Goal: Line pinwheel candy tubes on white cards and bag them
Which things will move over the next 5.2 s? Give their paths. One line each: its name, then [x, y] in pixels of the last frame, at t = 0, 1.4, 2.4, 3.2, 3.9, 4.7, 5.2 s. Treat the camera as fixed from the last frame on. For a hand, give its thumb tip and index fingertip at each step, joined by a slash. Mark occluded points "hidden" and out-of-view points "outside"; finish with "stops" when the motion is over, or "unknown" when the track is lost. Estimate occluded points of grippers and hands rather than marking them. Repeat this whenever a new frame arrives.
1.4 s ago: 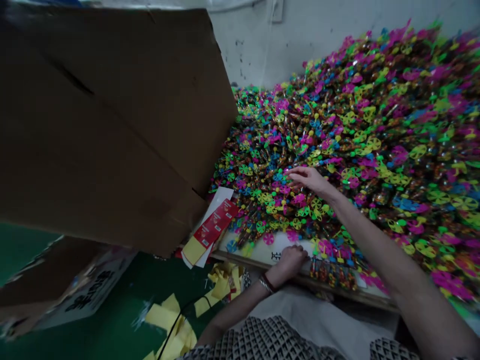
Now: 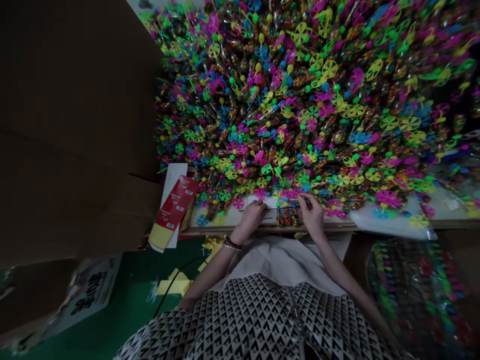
pinwheel candy tube: hidden hidden [287, 207] [278, 211] stops
left hand: [269, 210]/[268, 211] [270, 214]/[271, 214] [268, 212]/[270, 212] [267, 213]/[269, 214] [269, 214]/[269, 213] [243, 143]/[247, 135] [287, 131]/[284, 132]

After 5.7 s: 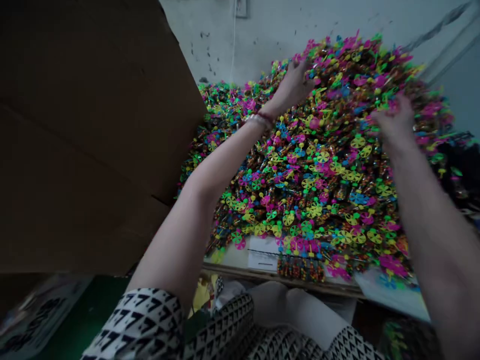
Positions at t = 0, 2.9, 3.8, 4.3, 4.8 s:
left hand: [308, 82]/[301, 96] [271, 131]/[270, 137] unknown
right hand: [361, 123]/[362, 114] [376, 154]/[377, 150] [260, 235]/[255, 234] unknown

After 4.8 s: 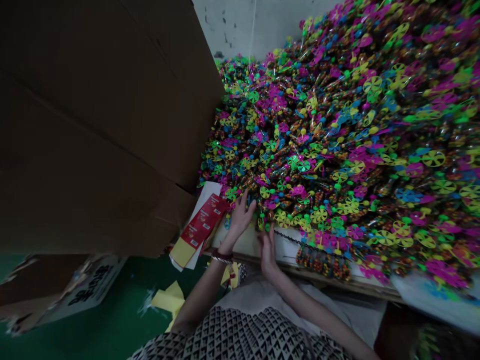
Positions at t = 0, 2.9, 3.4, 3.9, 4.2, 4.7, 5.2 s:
pink pinwheel candy tube: hidden outside [398, 207] [374, 235] [399, 197] hidden hidden
left hand: [257, 203]/[254, 195] [338, 152]/[340, 148] [382, 231]/[376, 215] [378, 248]/[375, 243] [365, 254]/[358, 235] [295, 245]/[295, 239] [298, 256]/[302, 245]
right hand: [267, 233]/[271, 223] outside [413, 202]/[388, 198] [380, 240]/[380, 222] [400, 209]/[391, 207] [400, 160]/[391, 153] [338, 161]/[325, 162]

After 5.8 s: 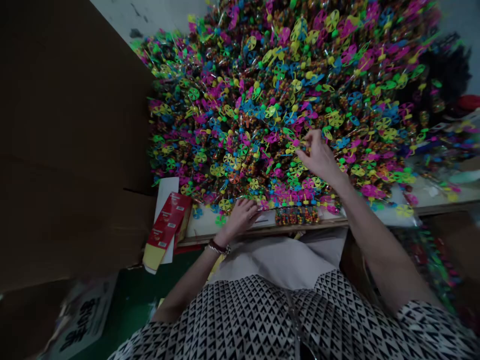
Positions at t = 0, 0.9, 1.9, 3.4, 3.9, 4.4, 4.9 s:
pinwheel candy tube: [302, 147] [284, 215] [273, 217] hidden hidden hidden hidden
yellow pinwheel candy tube: hidden hidden hidden [289, 152] [291, 165] [259, 211] [262, 214]
left hand: [260, 213]/[261, 207] [264, 217]/[265, 213] [261, 223]/[263, 222] [257, 224]/[260, 223] [260, 223]/[254, 210] [269, 220]/[264, 217] [259, 211]/[259, 217]
right hand: [295, 153]/[300, 142] [283, 218]/[282, 214] [272, 221]/[270, 213] [296, 140]/[300, 140] [294, 165]/[295, 169] [256, 201]/[261, 204] [269, 225]/[265, 215]

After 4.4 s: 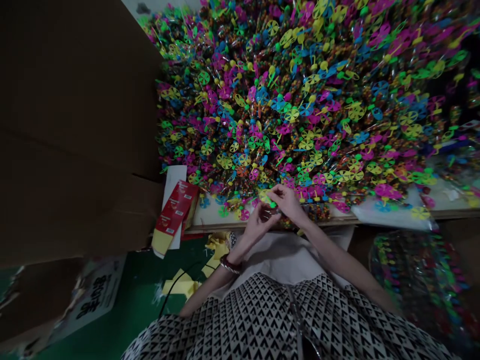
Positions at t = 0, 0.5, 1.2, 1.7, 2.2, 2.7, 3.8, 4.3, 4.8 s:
yellow pinwheel candy tube: [268, 204] [270, 207] [273, 211] [276, 211] hidden hidden hidden hidden hidden
blue pinwheel candy tube: hidden hidden hidden hidden hidden hidden [258, 162] [257, 203] [255, 211]
left hand: [279, 214]/[273, 210] [267, 204]/[267, 210] [262, 215]/[265, 217] [263, 215]/[264, 215] [264, 215]/[263, 216] [262, 216]/[263, 217] [260, 218]/[262, 217] [257, 218]/[260, 218] [255, 220]/[258, 217]
right hand: [265, 193]/[270, 197] [276, 219]/[273, 209] [275, 224]/[270, 212] [287, 216]/[282, 209] [395, 203]/[381, 197] [277, 199]/[277, 202] [261, 160]/[261, 161] [256, 200]/[256, 202] [252, 201]/[252, 200]

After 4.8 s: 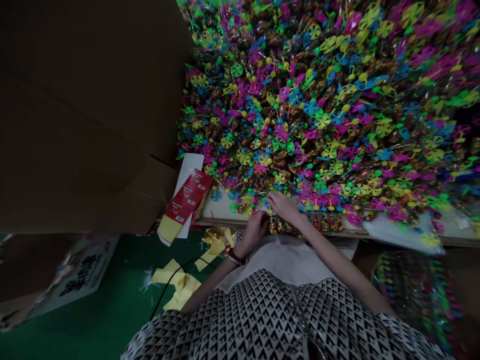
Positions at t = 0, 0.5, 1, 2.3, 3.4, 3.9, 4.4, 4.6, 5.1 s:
white card lined with pinwheel candy tubes: [306, 218] [306, 218] [301, 213] hidden [308, 219] [295, 214] [297, 216] [294, 216] [298, 215]
blue pinwheel candy tube: hidden hidden hidden hidden hidden hidden hidden [401, 159] [406, 174]
left hand: [268, 219]/[270, 217] [268, 219]/[273, 212] [280, 207]/[286, 193] [290, 219]/[291, 212] [284, 213]/[284, 215] [275, 204]/[276, 207] [287, 213]/[288, 206] [308, 217]/[312, 211] [311, 211]/[312, 204]
right hand: [268, 200]/[267, 199] [271, 200]/[267, 197] [351, 219]/[345, 211] unknown

